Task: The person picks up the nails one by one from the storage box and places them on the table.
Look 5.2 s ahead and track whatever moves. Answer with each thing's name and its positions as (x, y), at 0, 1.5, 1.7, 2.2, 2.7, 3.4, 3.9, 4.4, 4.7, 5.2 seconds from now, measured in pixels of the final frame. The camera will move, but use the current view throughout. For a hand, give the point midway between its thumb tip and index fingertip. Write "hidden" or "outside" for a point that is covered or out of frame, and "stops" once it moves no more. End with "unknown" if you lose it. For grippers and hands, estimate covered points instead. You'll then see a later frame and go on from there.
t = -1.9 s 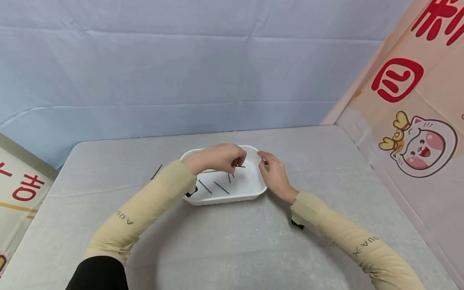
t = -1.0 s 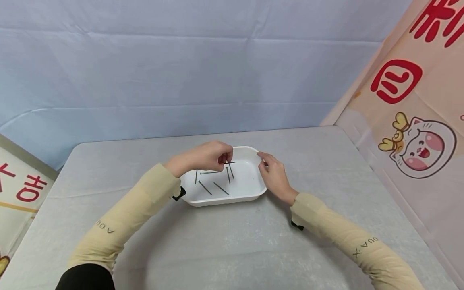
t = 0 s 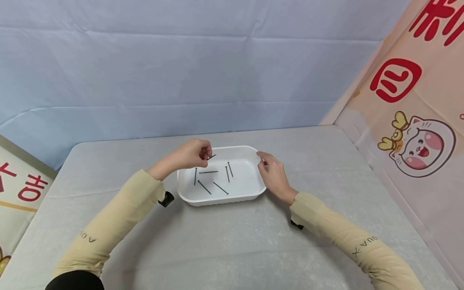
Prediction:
dark metal nail: (210, 158) (179, 160) (176, 161) (170, 169) (166, 176) (164, 185) stops
left hand: (213, 161) (184, 160) (181, 161) (176, 169) (173, 175) (170, 183) (167, 186) (167, 184) (167, 179) (169, 172)

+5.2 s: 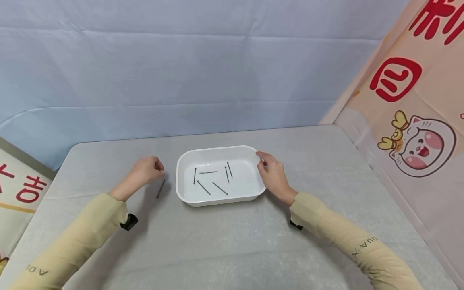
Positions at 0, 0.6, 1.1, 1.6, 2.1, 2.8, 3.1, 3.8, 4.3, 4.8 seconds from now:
left hand: (167, 172) (172, 167) (180, 163) (188, 158) (195, 155) (207, 153) (213, 152) (221, 151) (230, 157) (235, 160)

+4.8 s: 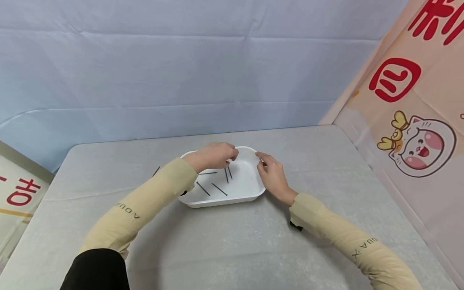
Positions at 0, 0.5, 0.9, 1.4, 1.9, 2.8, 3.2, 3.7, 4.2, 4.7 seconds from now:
left hand: (235, 162) (238, 167) (238, 171) (236, 172) (236, 173) (236, 174) (236, 173) (235, 168) stops

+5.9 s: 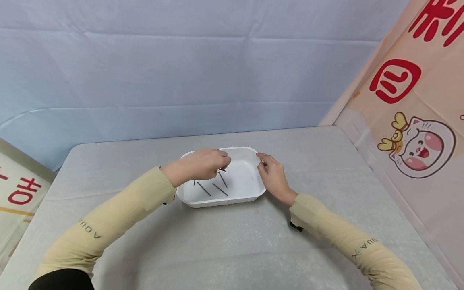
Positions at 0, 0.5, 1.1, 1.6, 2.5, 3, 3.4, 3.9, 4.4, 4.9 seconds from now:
dark metal nail: (222, 169) (215, 167) (205, 166) (192, 166) (172, 171) (160, 175) (155, 179) (148, 184) (143, 191) (141, 196)
left hand: (222, 168) (215, 166) (204, 165) (191, 165) (176, 172) (166, 176) (161, 180) (157, 185) (153, 189) (152, 193)

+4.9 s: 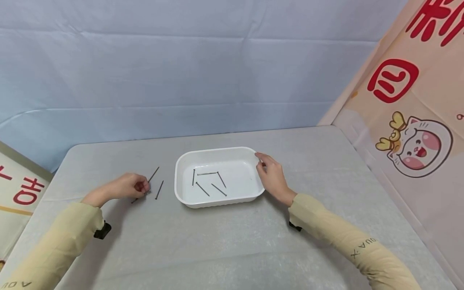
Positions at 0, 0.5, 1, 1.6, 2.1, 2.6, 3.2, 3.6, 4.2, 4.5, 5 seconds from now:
left hand: (151, 193) (150, 194) (153, 188) (163, 178) (171, 171) (178, 165) (187, 160) (192, 157) (203, 155) (208, 155) (215, 157)

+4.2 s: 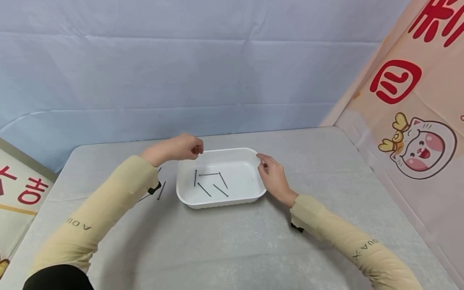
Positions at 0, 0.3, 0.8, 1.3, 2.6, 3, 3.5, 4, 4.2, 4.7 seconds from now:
left hand: (205, 156) (210, 156) (217, 158) (223, 160) (225, 170) (221, 171) (220, 170) (219, 172) (220, 171) (224, 168)

